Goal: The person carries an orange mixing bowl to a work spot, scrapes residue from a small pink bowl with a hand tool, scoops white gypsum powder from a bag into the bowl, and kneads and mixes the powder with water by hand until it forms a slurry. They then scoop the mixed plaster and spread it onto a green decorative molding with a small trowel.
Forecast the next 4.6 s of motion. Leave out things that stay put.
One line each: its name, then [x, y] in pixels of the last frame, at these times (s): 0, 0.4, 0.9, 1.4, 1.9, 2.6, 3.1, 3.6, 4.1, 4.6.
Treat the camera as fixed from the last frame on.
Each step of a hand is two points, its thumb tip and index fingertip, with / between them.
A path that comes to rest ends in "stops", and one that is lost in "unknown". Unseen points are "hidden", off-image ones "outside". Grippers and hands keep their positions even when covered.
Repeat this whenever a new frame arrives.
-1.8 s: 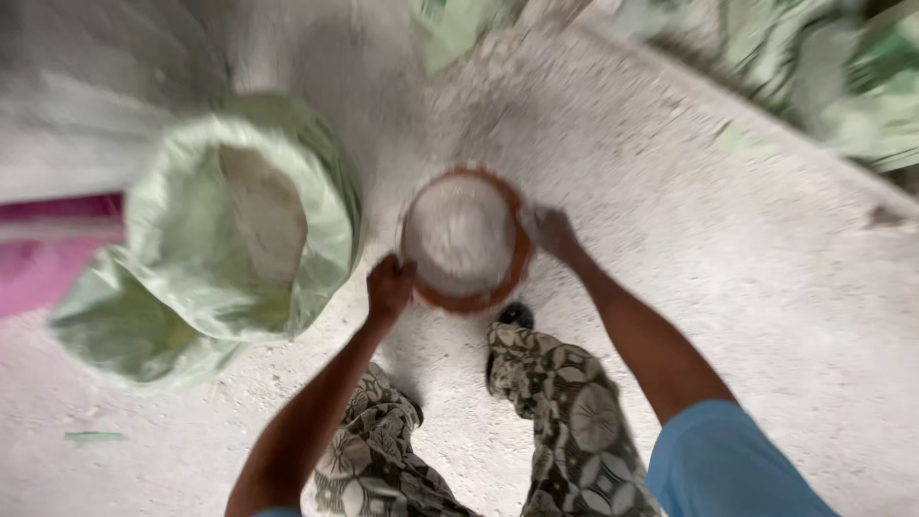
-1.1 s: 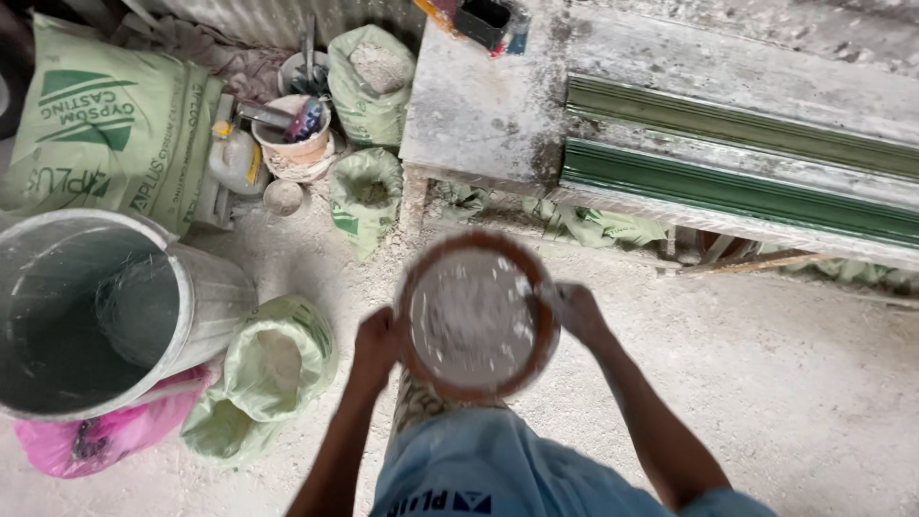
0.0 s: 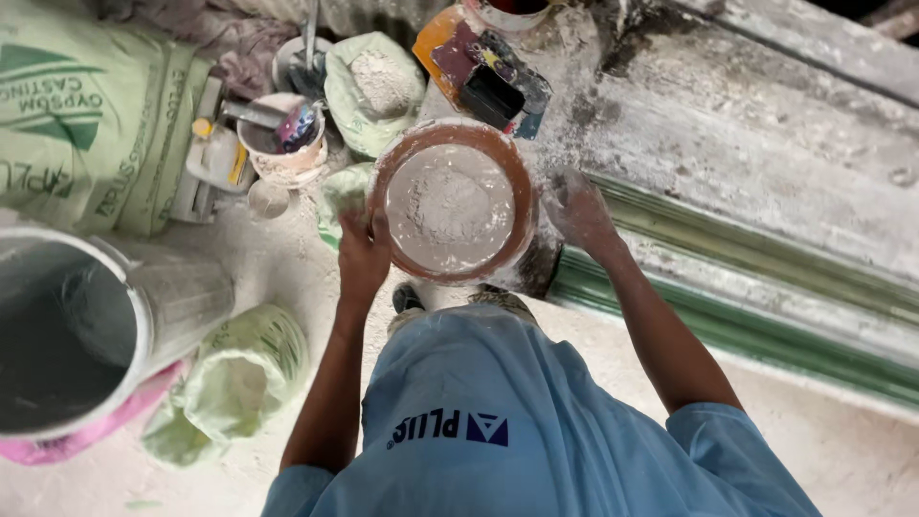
orange mixing bowl: [454, 201] [432, 205] [434, 202] [448, 200] stops
left hand: [383, 213]/[364, 208] [361, 188]/[350, 176] [354, 195]/[335, 191] [378, 186]/[361, 183] [386, 193]/[366, 180] [401, 200]/[378, 167] [401, 197]/[385, 166] stops
right hand: [545, 193]/[551, 176] [516, 209]/[521, 206] [442, 212]/[429, 180] [486, 196]/[487, 197] [501, 180]/[495, 166] [491, 181]/[499, 175] stops

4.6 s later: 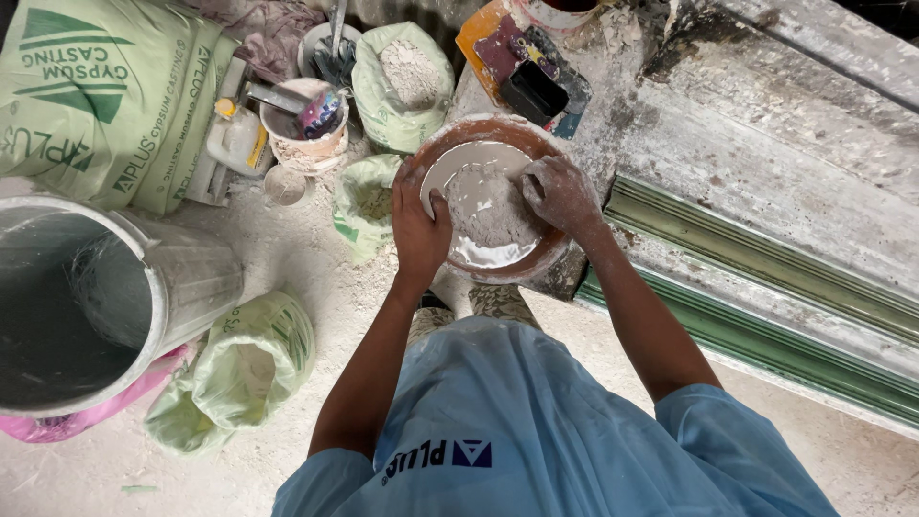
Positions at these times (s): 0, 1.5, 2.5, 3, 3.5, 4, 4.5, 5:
orange mixing bowl: [488, 198] [468, 185] stops
left hand: [434, 196]/[424, 163] [400, 188]/[352, 180] [398, 194]/[359, 181] [398, 193]/[363, 181] [401, 190]/[363, 177] [400, 190]/[363, 178] [401, 194]/[370, 180] [401, 193]/[370, 179]
right hand: [527, 183]/[529, 173] [406, 162]/[409, 156] [432, 219]/[436, 187] unknown

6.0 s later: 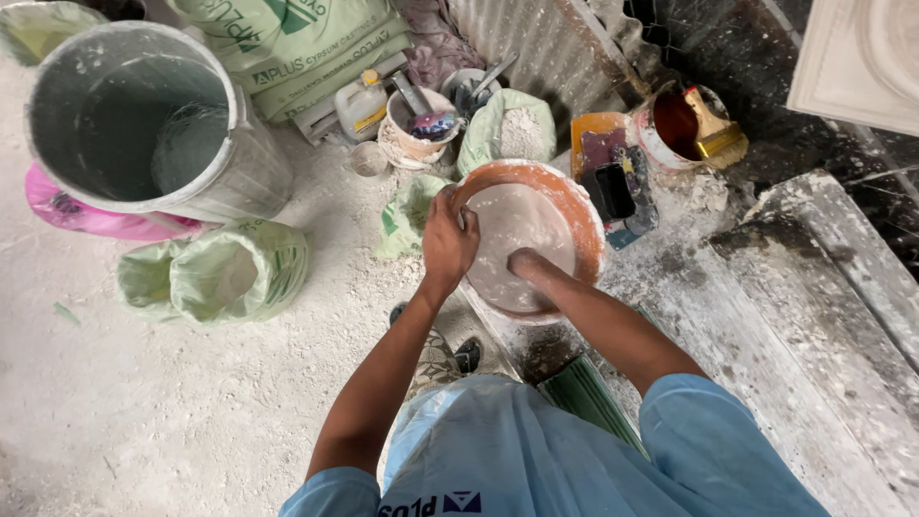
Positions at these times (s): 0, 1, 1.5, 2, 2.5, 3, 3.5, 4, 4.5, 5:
left hand: [465, 209]/[454, 187] [464, 211]/[455, 189] [464, 212]/[449, 186] [460, 210]/[446, 187] [453, 209]/[442, 190] [459, 211]/[449, 193] [473, 218]/[460, 196] [480, 219]/[465, 197] [480, 225]/[468, 202] [479, 229]/[468, 207]

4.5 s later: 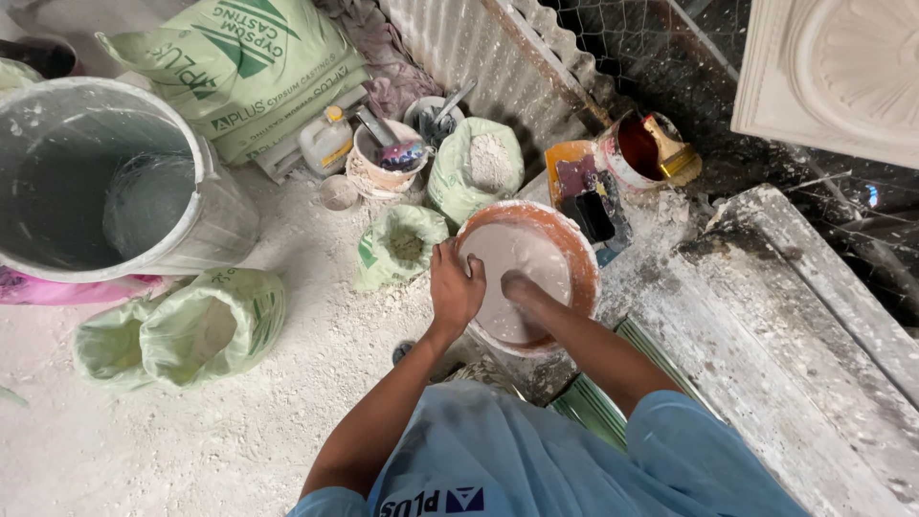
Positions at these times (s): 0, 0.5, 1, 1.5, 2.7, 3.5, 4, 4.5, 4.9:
orange mixing bowl: [524, 277] [524, 280] [523, 282] [523, 283] [517, 267] stops
left hand: [473, 259]/[458, 238] [472, 264]/[459, 243] [472, 269]/[456, 247] [470, 268]/[458, 248] [463, 257]/[441, 233] [467, 287]/[426, 262] [483, 288]/[437, 260] stops
right hand: [486, 284]/[490, 286] [500, 284]/[501, 285] [475, 306]/[480, 307] [504, 286]/[507, 286] [474, 298]/[479, 296] [495, 290]/[494, 283] [514, 266]/[511, 258] [517, 274]/[522, 274] [483, 282]/[489, 284]

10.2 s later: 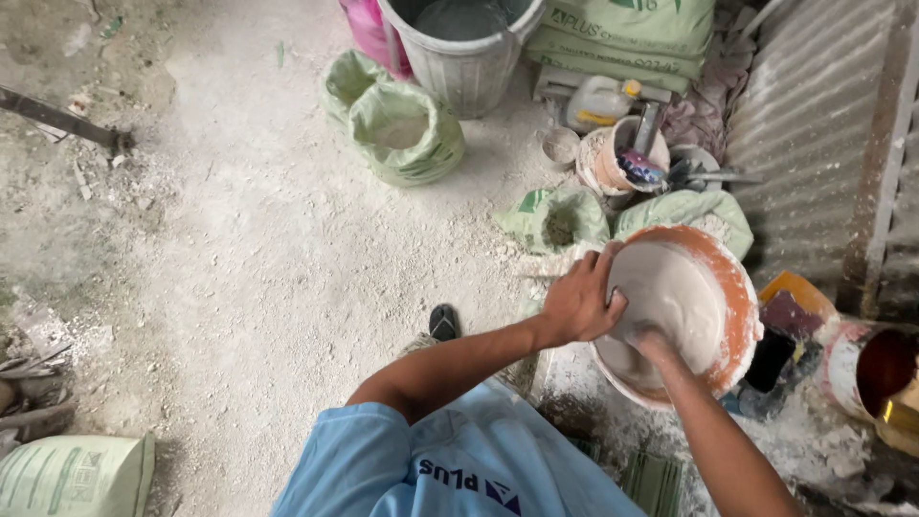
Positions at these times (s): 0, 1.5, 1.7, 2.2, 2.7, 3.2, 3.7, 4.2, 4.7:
right hand: [612, 325]/[615, 325] [630, 330]/[633, 333] [638, 304]/[639, 309] [624, 338]/[625, 342] [616, 339]/[616, 343] [626, 330]/[626, 333] [619, 340]/[619, 342] [628, 308]/[627, 311] [605, 333]/[601, 335]

